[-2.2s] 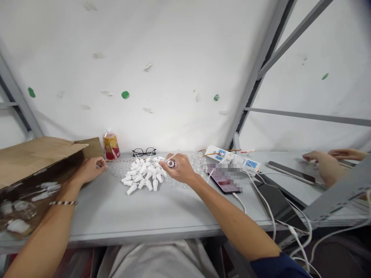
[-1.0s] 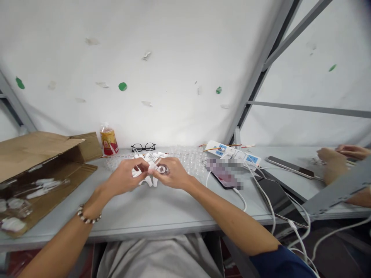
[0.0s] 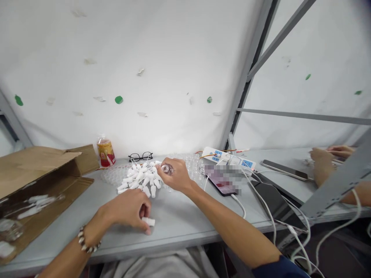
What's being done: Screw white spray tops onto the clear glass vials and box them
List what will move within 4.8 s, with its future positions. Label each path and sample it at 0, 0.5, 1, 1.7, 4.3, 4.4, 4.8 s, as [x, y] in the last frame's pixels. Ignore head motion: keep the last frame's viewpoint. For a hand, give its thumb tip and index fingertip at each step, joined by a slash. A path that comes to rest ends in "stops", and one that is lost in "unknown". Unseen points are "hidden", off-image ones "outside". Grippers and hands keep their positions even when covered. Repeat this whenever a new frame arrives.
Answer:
clear glass vial: [167, 169] [168, 168] [166, 166] [186, 160] hidden hidden hidden
white spray top: [148, 222] [139, 160] [144, 167] hidden hidden hidden hidden
left hand: [149, 232]/[145, 223] [141, 159]/[140, 158] [151, 168]/[150, 162] [148, 163]/[150, 164] unknown
right hand: [158, 166]/[164, 173] [159, 164]/[166, 172] [159, 163]/[163, 167] [176, 163]/[172, 145] [137, 208]/[140, 202] stops

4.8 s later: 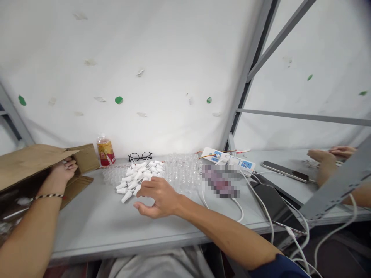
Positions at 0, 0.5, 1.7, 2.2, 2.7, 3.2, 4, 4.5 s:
clear glass vial: hidden [75, 166] [155, 176] [154, 180] [150, 179] [157, 175] [152, 181] [154, 183]
white spray top: hidden [73, 164] [134, 180] [132, 175] [131, 178] [114, 171] [142, 184] [143, 185]
left hand: [68, 152]/[76, 151] [80, 155]/[86, 155] [139, 181]/[138, 179] [133, 176]/[134, 171] [131, 171]/[124, 186] [113, 162]/[109, 179] [146, 188]/[143, 196] [146, 192]/[142, 198]
right hand: [134, 207]/[137, 200] [136, 206]/[138, 202] [146, 175]/[148, 179] [140, 185]/[141, 176] [143, 182]/[140, 176] [149, 174]/[147, 168] [140, 183]/[145, 183] [142, 185]/[148, 186]

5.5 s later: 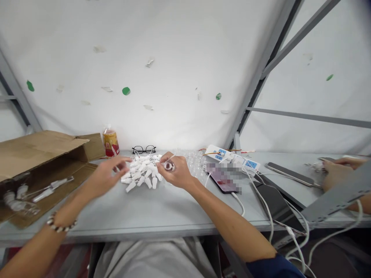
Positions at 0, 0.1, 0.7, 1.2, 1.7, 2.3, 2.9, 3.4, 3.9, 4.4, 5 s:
clear glass vial: [169, 166] [168, 167] [166, 168] [164, 171] [167, 164] [168, 165] [191, 147] [210, 174] [211, 178] [208, 171] hidden
white spray top: [159, 164] [158, 165] [157, 166] [156, 168] [141, 153] [143, 159] [142, 161] hidden hidden hidden hidden
left hand: [129, 169]/[130, 165] [113, 160]/[111, 160] [108, 168]/[108, 166] [114, 166]/[114, 159] [145, 156]/[144, 153] [146, 162]/[145, 157] [146, 162]/[145, 161] [144, 160]/[142, 163] [143, 159]/[140, 163] [145, 160]/[139, 163] [136, 160]/[129, 159]
right hand: [158, 164]/[165, 168] [156, 166]/[164, 169] [156, 167]/[161, 168] [152, 171]/[157, 171] [156, 165]/[158, 161] [157, 165]/[161, 164] [185, 144]/[184, 152] [200, 181]/[201, 177] [201, 184]/[208, 181] [203, 182]/[207, 171] [207, 190]/[212, 172]

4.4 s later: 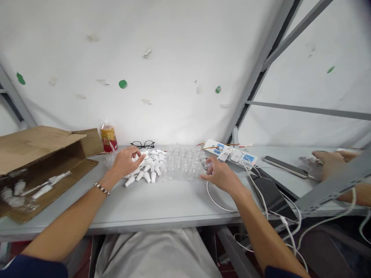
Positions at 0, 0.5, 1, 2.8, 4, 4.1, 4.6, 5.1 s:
clear glass vial: hidden hidden hidden [158, 178] [165, 174] [165, 177] [160, 173] [171, 170]
white spray top: hidden hidden hidden [148, 178] [145, 176] [145, 176] [142, 174] [124, 165]
left hand: [143, 155]/[137, 159] [134, 155]/[128, 154] unknown
right hand: [201, 176]/[206, 165] [205, 183]/[210, 166] [216, 183]/[222, 173] [137, 179]/[155, 188] [147, 172]/[152, 178] [143, 177]/[148, 178] [145, 170]/[146, 173] [156, 165]/[155, 167]

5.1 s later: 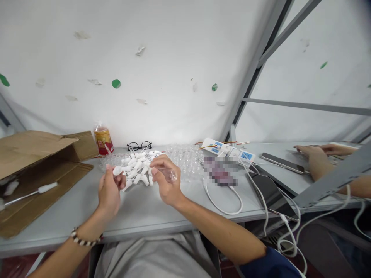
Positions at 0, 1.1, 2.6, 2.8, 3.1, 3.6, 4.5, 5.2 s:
clear glass vial: [169, 175] [155, 179] [140, 236] [141, 231] [142, 223] [144, 224] [145, 215] [153, 195]
white spray top: [119, 171] [142, 187] [133, 229] [132, 226] [135, 217] [136, 217] [137, 209] [138, 156]
left hand: [110, 161]/[117, 175] [142, 188]/[138, 205] [98, 168]/[99, 163] [98, 165]/[98, 159] [95, 163]/[98, 159] [99, 167]/[100, 160] [104, 164]/[105, 161] [140, 159]/[134, 165]
right hand: [152, 170]/[151, 172] [134, 187]/[145, 183] [131, 236]/[134, 232] [131, 230]/[134, 227] [129, 224]/[133, 217] [131, 223]/[134, 220] [131, 216]/[136, 212] [141, 197]/[145, 180]

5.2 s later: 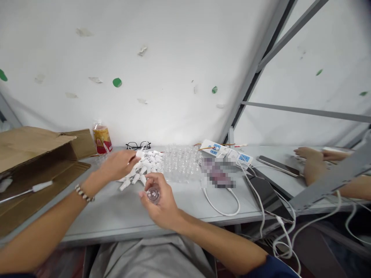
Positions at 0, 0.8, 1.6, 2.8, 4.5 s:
clear glass vial: [153, 194] [150, 195] [173, 179] [205, 170] hidden
white spray top: [138, 155] [145, 159] hidden hidden hidden
white spray top: [41, 186] [41, 186] [41, 186] [41, 186] [53, 168]
left hand: [141, 158]/[133, 164] [148, 159]/[137, 168] [157, 172]/[148, 181] [154, 167]/[144, 177] [54, 172]/[47, 181]
right hand: [141, 195]/[145, 179] [147, 195]/[146, 183] [167, 185]/[165, 177] [202, 176]/[204, 170] [190, 177]/[194, 172]

